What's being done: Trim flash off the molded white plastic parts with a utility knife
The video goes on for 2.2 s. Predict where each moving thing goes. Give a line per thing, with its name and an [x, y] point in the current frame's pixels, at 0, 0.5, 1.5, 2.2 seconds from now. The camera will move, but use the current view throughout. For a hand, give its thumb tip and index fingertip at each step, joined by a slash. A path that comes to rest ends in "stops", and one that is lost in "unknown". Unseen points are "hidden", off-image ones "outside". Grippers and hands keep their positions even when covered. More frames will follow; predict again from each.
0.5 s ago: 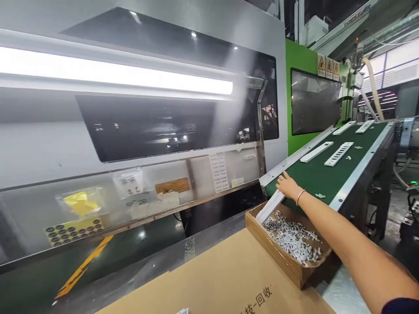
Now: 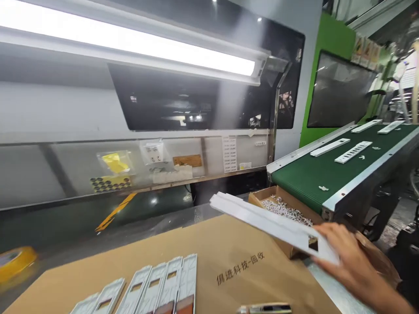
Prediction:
long white plastic part: [275, 226] outside outside outside
utility knife: [265, 309] [265, 309] outside outside
right hand: [311, 256]/[309, 232] outside/[267, 310] outside outside

